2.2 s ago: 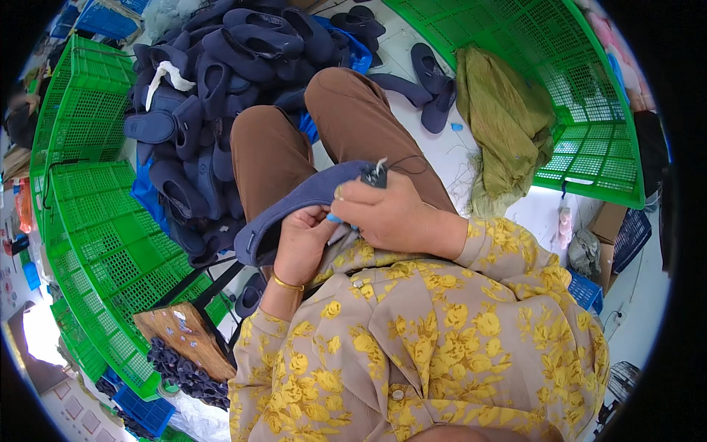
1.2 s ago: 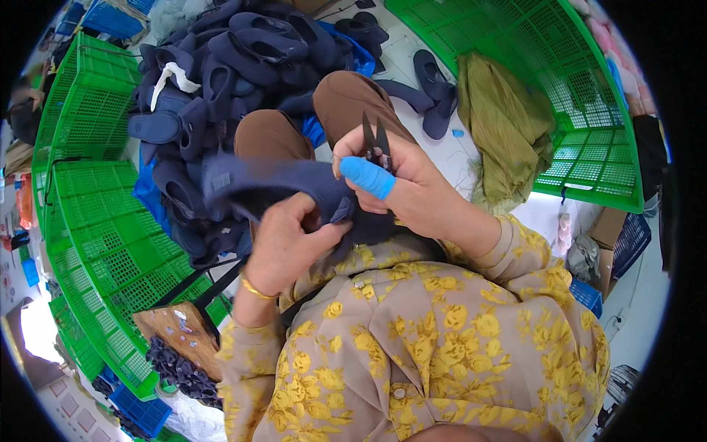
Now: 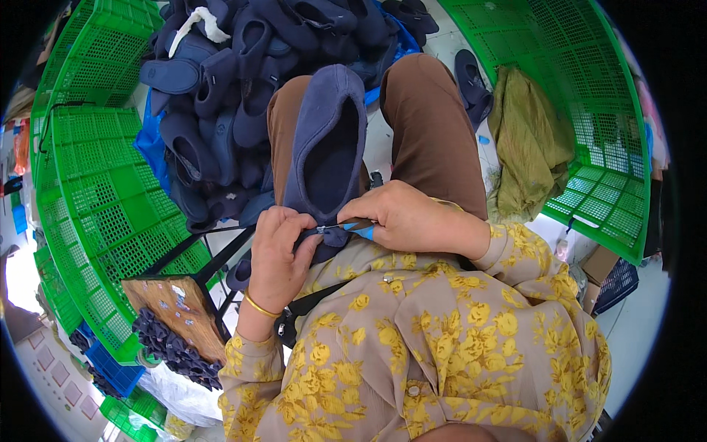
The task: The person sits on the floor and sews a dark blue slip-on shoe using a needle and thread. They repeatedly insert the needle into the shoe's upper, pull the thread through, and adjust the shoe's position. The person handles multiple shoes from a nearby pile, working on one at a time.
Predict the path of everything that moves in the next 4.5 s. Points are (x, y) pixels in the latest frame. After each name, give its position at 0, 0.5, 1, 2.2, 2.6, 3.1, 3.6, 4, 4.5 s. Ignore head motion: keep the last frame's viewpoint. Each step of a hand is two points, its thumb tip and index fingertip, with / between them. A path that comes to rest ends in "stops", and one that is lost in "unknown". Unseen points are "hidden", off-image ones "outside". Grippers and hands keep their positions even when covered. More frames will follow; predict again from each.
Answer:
dark blue slip-on shoe with bow: (327, 155) (336, 156) (338, 157) (342, 152) (342, 149) (338, 157) (337, 156) (335, 156) (331, 153)
black thread snips: (356, 225) (358, 231) (358, 222) (352, 220) (355, 192) (375, 201) (365, 224) (360, 222) (351, 214)
sewing needle with dark thread: hidden hidden hidden hidden hidden (344, 196) (345, 221) (341, 220) (333, 213)
left hand: (311, 240)/(309, 227) (316, 239)/(314, 228) (320, 237)/(316, 227) (326, 238)/(326, 225) (322, 233)/(322, 222) (327, 238)/(325, 227) (322, 238)/(322, 230) stops
right hand: (365, 226)/(342, 221) (369, 231)/(346, 227) (370, 221)/(337, 224) (361, 228)/(336, 214) (346, 231)/(339, 229) (355, 212)/(352, 202) (353, 232)/(349, 225) (351, 231)/(350, 225) (346, 223)/(336, 216)

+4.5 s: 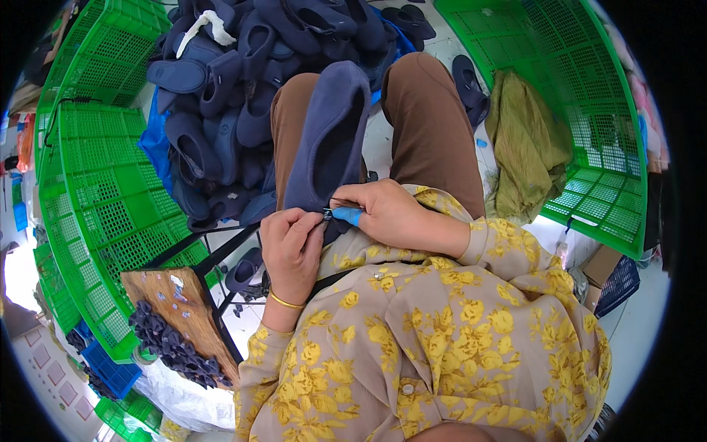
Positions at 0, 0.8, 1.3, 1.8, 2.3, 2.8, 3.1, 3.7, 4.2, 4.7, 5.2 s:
dark blue slip-on shoe with bow: (330, 146) (322, 139) (330, 125) (331, 143) stops
black thread snips: (349, 204) (318, 208) (332, 155) (355, 216) (345, 222) (351, 214) (350, 218) stops
right hand: (344, 213)/(334, 207) (329, 210)/(312, 200) (306, 167)/(303, 163) (363, 219)/(341, 211) (357, 221)/(350, 216) (357, 218)/(346, 212) (361, 227)/(350, 216) (363, 229)/(344, 215) (362, 230)/(347, 217) (360, 232)/(346, 217) (352, 227)/(343, 214)

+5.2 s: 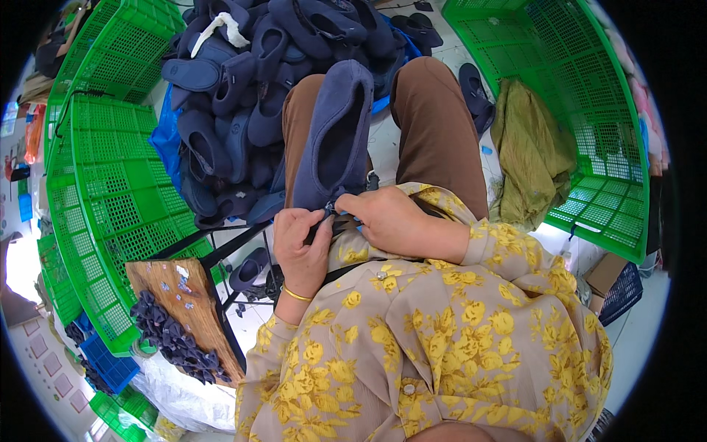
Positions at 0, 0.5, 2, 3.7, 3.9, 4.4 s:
dark blue slip-on shoe with bow: (335, 140) (335, 141) (338, 135) (353, 185) (352, 185) (363, 180)
black thread snips: (356, 217) (354, 214) (341, 184) (386, 197) (389, 197) (437, 178)
left hand: (322, 224)/(320, 214) (330, 226)/(323, 215) (330, 227)/(325, 215) (315, 159)/(314, 149) (321, 156)/(318, 151) (293, 113)/(296, 117)
right hand: (359, 223)/(350, 211) (361, 217)/(346, 208) (338, 212)/(324, 209) (395, 203)/(377, 188) (401, 201)/(380, 184) (423, 179)/(413, 169)

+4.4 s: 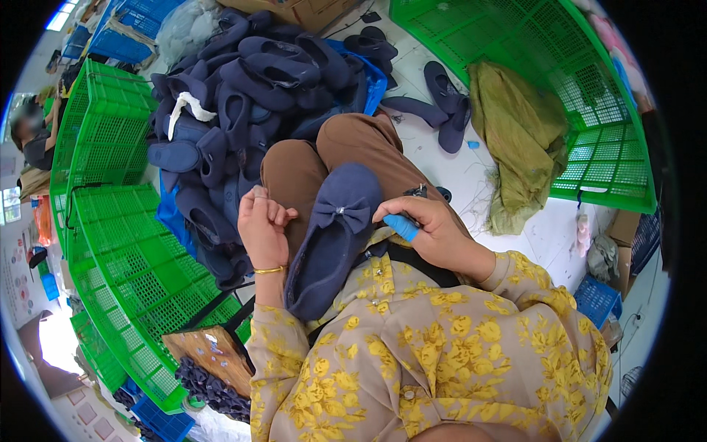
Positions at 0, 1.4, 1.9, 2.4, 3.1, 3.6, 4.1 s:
dark blue slip-on shoe with bow: (334, 241) (342, 232) (350, 225) (355, 224) (359, 217) (354, 224) (351, 226)
black thread snips: (403, 219) (506, 182) (415, 212) (409, 189) (479, 180) (387, 212) (382, 204)
sewing needle with dark thread: hidden hidden (381, 212) (363, 194) (470, 172) (366, 208) (363, 206)
left hand: (262, 189)/(266, 191) (330, 191)/(326, 195) (339, 177)/(335, 187) (337, 175)/(332, 187) (355, 198)/(344, 188) (337, 189)/(341, 192) (339, 191)/(342, 193)
right hand: (390, 223)/(377, 217) (489, 180)/(488, 175) (385, 220)/(394, 219) (374, 194)/(401, 206) (467, 188)/(468, 176) (377, 217)/(371, 217) (376, 214)/(371, 216)

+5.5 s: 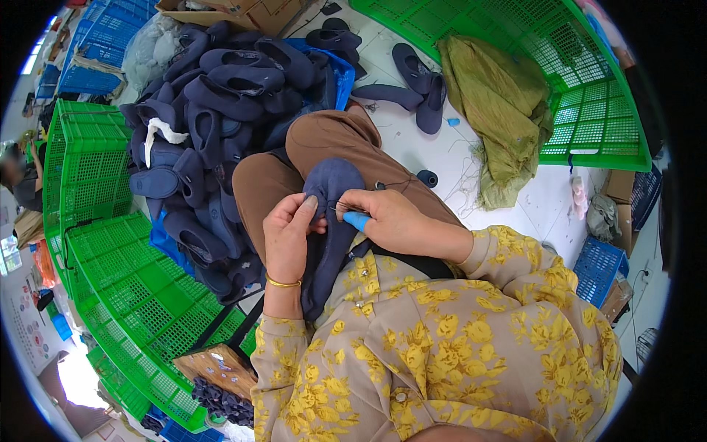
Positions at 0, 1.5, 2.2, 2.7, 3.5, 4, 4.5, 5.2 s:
dark blue slip-on shoe with bow: (328, 234) (335, 240) (336, 224) (337, 226) (339, 239) (337, 244) (343, 234) (348, 223)
black thread snips: (359, 211) (340, 170) (605, 288) (603, 303) (379, 222) (354, 216) (482, 135) (566, 135)
sewing needle with dark thread: (338, 211) hidden hidden (561, 368) (342, 232) (334, 218) (459, 131) (417, 169)
left hand: (312, 199)/(319, 198) (326, 201)/(330, 198) (320, 190)/(316, 197) (328, 198)/(318, 199) (331, 222)/(327, 220) (330, 220)/(331, 218) (314, 220)/(316, 217) (341, 205)/(321, 216)
right hand: (351, 219)/(345, 214) (315, 181)/(313, 174) (626, 376)/(618, 383) (602, 407)/(584, 416) (377, 233)/(351, 232) (355, 216)/(341, 209) (470, 129)/(466, 128) (571, 126)/(565, 120)

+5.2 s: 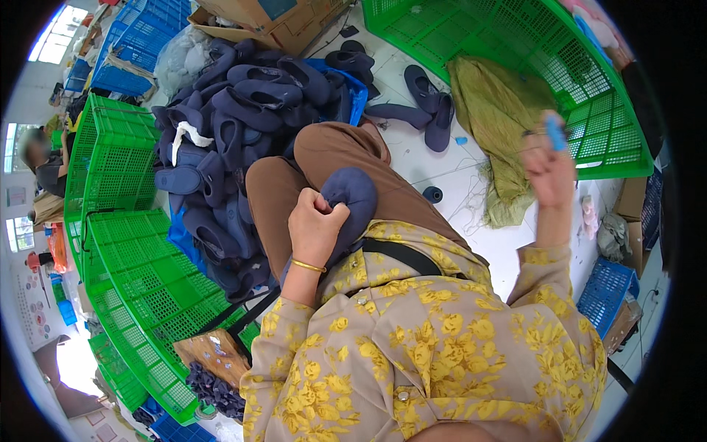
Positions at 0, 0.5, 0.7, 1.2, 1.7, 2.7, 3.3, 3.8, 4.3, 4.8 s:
dark blue slip-on shoe with bow: (345, 221) (350, 216) (340, 225) (341, 227) (338, 218) (343, 213) (337, 222) (340, 224) (332, 223) (147, 268)
black thread snips: (549, 135) (499, 331) (368, 220) (362, 223) (402, 156) (530, 119) (361, 206) (370, 191) (379, 207) (411, 172)
sewing needle with dark thread: (407, 172) (360, 204) (337, 219) (343, 225) (377, 154) hidden hidden hidden hidden hidden
left hand: (340, 204)/(321, 212) (346, 223)/(340, 225) (340, 234)/(340, 233) (337, 223)/(338, 225) (345, 230)/(345, 231) (340, 211)/(344, 205) (329, 207)/(329, 209) (334, 208)/(334, 210) (315, 275)/(310, 253) (131, 307)/(131, 299)
right hand: (554, 126)/(547, 120) (493, 360)/(464, 379) (369, 230)/(345, 223) (364, 226)/(350, 221) (387, 154)/(384, 153) (528, 109)/(522, 106) (373, 216)/(371, 202) (370, 220)/(368, 207) (384, 212)/(364, 204) (398, 178)/(395, 175)

